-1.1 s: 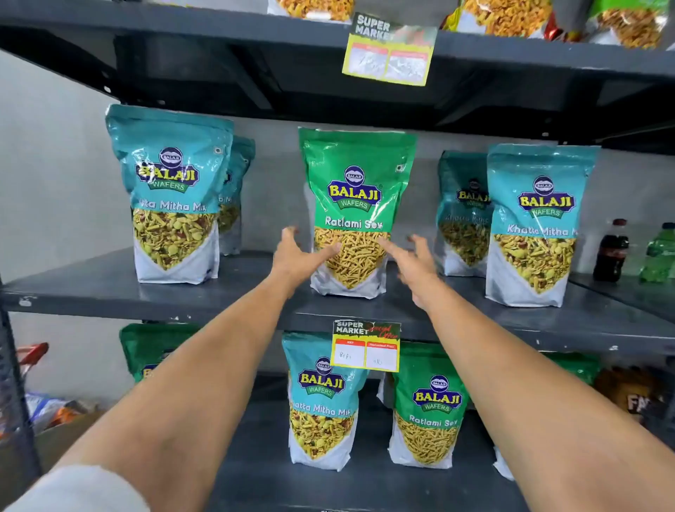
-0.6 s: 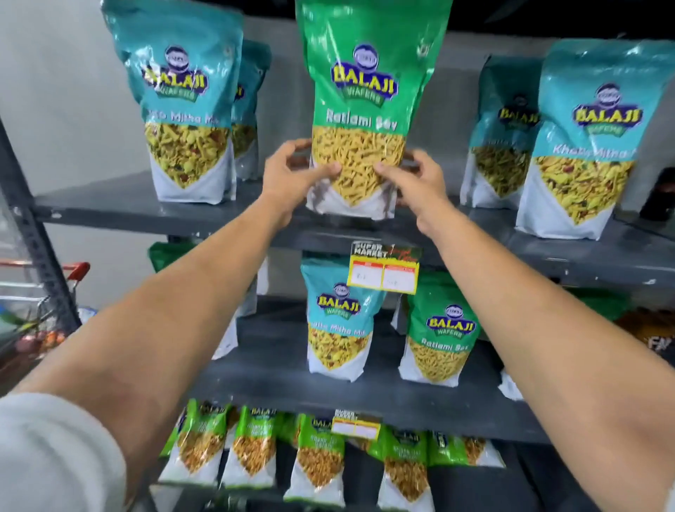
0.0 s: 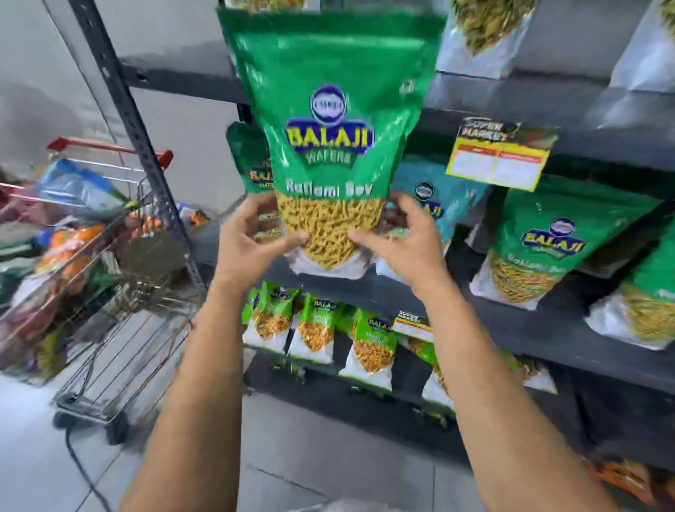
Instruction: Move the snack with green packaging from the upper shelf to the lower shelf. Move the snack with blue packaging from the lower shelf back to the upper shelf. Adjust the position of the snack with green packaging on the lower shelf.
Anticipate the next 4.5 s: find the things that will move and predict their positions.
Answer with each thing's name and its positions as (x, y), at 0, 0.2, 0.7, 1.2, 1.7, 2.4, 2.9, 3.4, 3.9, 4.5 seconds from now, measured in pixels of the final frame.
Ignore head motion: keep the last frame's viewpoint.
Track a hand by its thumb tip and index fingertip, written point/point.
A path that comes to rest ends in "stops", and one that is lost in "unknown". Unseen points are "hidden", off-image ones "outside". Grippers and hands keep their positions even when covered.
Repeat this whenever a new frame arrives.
green Balaji Ratlami Sev pouch: (329, 158) (333, 208) (337, 207) (344, 210) (344, 210) (344, 210) (344, 210) (344, 210) (344, 210) (339, 217)
blue Balaji Khatta Mitha Mix pouch: (435, 211) (435, 211) (435, 211) (435, 211) (441, 248) (552, 93) outside outside outside outside
left hand: (307, 235)/(283, 201) (309, 259)/(291, 233) (322, 251)/(307, 230) (408, 269)/(373, 242) (415, 299)/(396, 276) (478, 217)/(439, 158) (500, 11)/outside (490, 28)/outside (336, 171)/(327, 167) (330, 262)/(308, 238)
right hand: (348, 234)/(372, 206) (343, 263)/(359, 245) (344, 249)/(362, 242) (411, 261)/(447, 255) (441, 306)/(454, 292) (523, 230)/(556, 195) (546, 15)/(569, 6) (536, 30)/(566, 19) (393, 166)/(395, 187) (338, 264)/(359, 251)

